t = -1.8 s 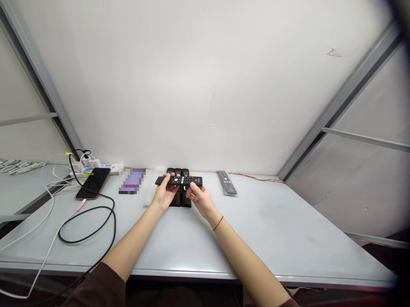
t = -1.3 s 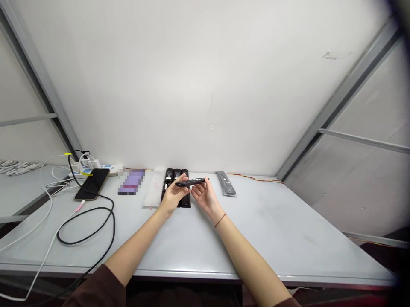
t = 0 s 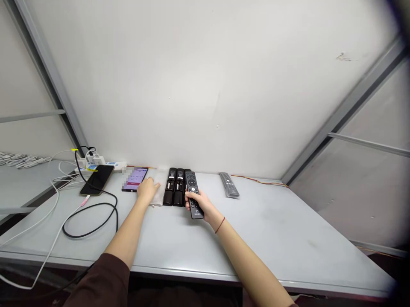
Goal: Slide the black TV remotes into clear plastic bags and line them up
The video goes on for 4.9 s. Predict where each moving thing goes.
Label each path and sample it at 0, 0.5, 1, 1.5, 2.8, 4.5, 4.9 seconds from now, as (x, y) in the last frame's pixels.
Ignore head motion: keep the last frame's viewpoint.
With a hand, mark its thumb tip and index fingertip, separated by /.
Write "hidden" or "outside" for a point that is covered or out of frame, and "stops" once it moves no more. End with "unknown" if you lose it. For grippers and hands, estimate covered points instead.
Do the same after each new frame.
black TV remote: (194, 195) (193, 196) (184, 205) (181, 207) (176, 183) (173, 179) (177, 182)
clear plastic bag: (156, 186) (156, 185) (147, 170) (149, 172) (173, 178) (174, 186) (177, 183)
left hand: (160, 184)/(155, 184) (158, 179)/(156, 180) (145, 171)/(146, 166) (148, 172)/(149, 166) (170, 181)/(178, 180) (174, 176)/(176, 168) (179, 178)/(181, 171)
right hand: (186, 193)/(188, 192) (184, 195)/(186, 194) (177, 208)/(179, 203) (174, 211)/(175, 205) (178, 203)/(176, 185) unknown

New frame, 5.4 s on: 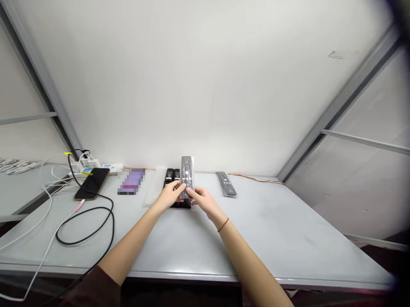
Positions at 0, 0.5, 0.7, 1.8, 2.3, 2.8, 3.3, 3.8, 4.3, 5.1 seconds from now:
black TV remote: (186, 178) (212, 183) (215, 183) stops
black TV remote: (185, 182) (185, 182) (185, 182) (185, 182) (189, 188) (196, 179) (173, 182) (175, 183) (174, 181) (180, 181)
clear plastic bag: (187, 177) (212, 183) (215, 183) stops
black battery cover: hidden (182, 199) (182, 199) (185, 201) (188, 209) (197, 208) (184, 193) (177, 196) (178, 194) hidden
left hand: (187, 184)/(187, 185) (215, 187)/(213, 189) (219, 187)/(218, 188) (184, 175)/(185, 178) (194, 189)/(189, 185) (195, 186)/(194, 180) (168, 176)/(171, 172) (171, 178)/(173, 171) (174, 178)/(172, 171) (172, 177)/(168, 176)
right hand: (187, 188)/(185, 195) (228, 183)/(231, 181) (227, 186)/(229, 184) (189, 198)/(191, 188) (185, 216)/(189, 200) (197, 218)/(195, 202) (184, 202)/(182, 185) (176, 206)/(175, 188) (177, 207)/(180, 181) (197, 183)/(193, 177)

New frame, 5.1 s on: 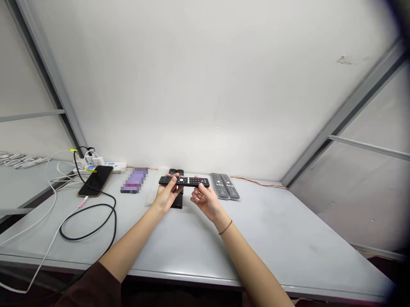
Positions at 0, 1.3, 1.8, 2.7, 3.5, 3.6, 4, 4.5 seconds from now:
black TV remote: (184, 182) (185, 195) (194, 202) (192, 204) (186, 212) (186, 213) (184, 214) (187, 213)
clear plastic bag: hidden (157, 187) (157, 187) (156, 185) (162, 182) (162, 182) (167, 183) (178, 186)
right hand: (200, 184)/(196, 178) (181, 205)/(182, 194) (185, 194)/(188, 197) (183, 197)/(185, 200) (176, 210)/(177, 208) (175, 210)/(176, 208) (174, 203)/(176, 208) (188, 188)/(176, 206)

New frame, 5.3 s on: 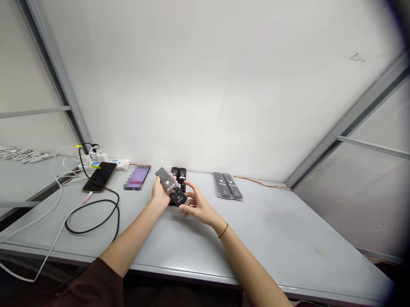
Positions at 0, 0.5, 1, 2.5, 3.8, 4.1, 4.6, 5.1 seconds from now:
black TV remote: (171, 187) (178, 185) (173, 188) (174, 179) (187, 182) (190, 179) (248, 175) (244, 187)
clear plastic bag: (179, 184) (178, 184) (174, 191) (176, 186) (188, 182) (191, 179) (248, 175) (244, 187)
right hand: (181, 208)/(183, 183) (182, 202)/(177, 190) unknown

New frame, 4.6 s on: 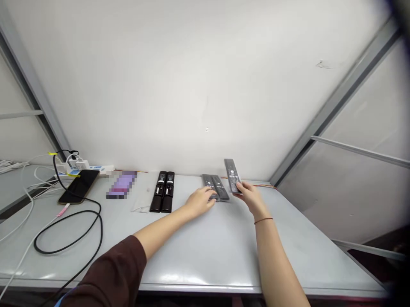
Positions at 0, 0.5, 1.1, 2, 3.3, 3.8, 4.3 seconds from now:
black TV remote: (233, 177) (231, 188) (228, 188) stops
black TV remote: (168, 186) (168, 186) (168, 186) (167, 185) (157, 183) (155, 185) (159, 187)
clear plastic bag: (233, 177) (231, 188) (228, 188) stops
black battery cover: (167, 205) (167, 205) (167, 205) (168, 205) (177, 206) (163, 197) (164, 199)
left hand: (215, 200)/(218, 195) (222, 200)/(223, 194) (222, 200)/(223, 194) (170, 181)/(168, 183) (160, 174)/(163, 175) (157, 177)/(162, 173) (160, 177)/(168, 176)
right hand: (234, 182)/(232, 184) (234, 191)/(234, 188) (234, 191)/(231, 189) (161, 212)/(168, 198) (171, 214)/(175, 205) (161, 206)/(160, 190) (162, 210)/(162, 190)

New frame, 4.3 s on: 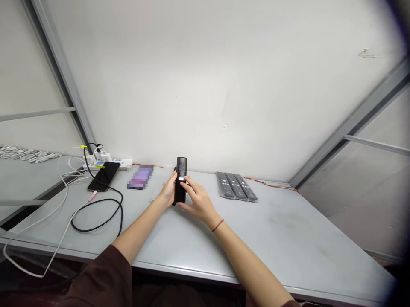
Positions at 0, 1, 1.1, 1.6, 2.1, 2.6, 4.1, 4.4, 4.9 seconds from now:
black TV remote: (181, 180) (183, 177) (182, 178) (187, 178) (194, 179) (191, 176) (190, 198) (186, 203) (185, 202)
clear plastic bag: (160, 182) (160, 182) (160, 182) (160, 182) (160, 182) (160, 182) (157, 169) (157, 167) (157, 171)
left hand: (178, 172)/(184, 171) (180, 171)/(181, 167) (180, 172)/(178, 168) (177, 171)/(176, 173) (190, 182)/(189, 178) (183, 174)/(184, 171) (158, 168)/(157, 166) (157, 169)/(156, 167) (156, 171)/(155, 169)
right hand: (179, 202)/(180, 183) (182, 199)/(184, 179) (186, 194)/(185, 179) (200, 182)/(197, 177) (210, 175)/(206, 182) (200, 184)/(201, 183) (183, 200)/(186, 199) (180, 206)/(182, 205) (180, 205)/(181, 204)

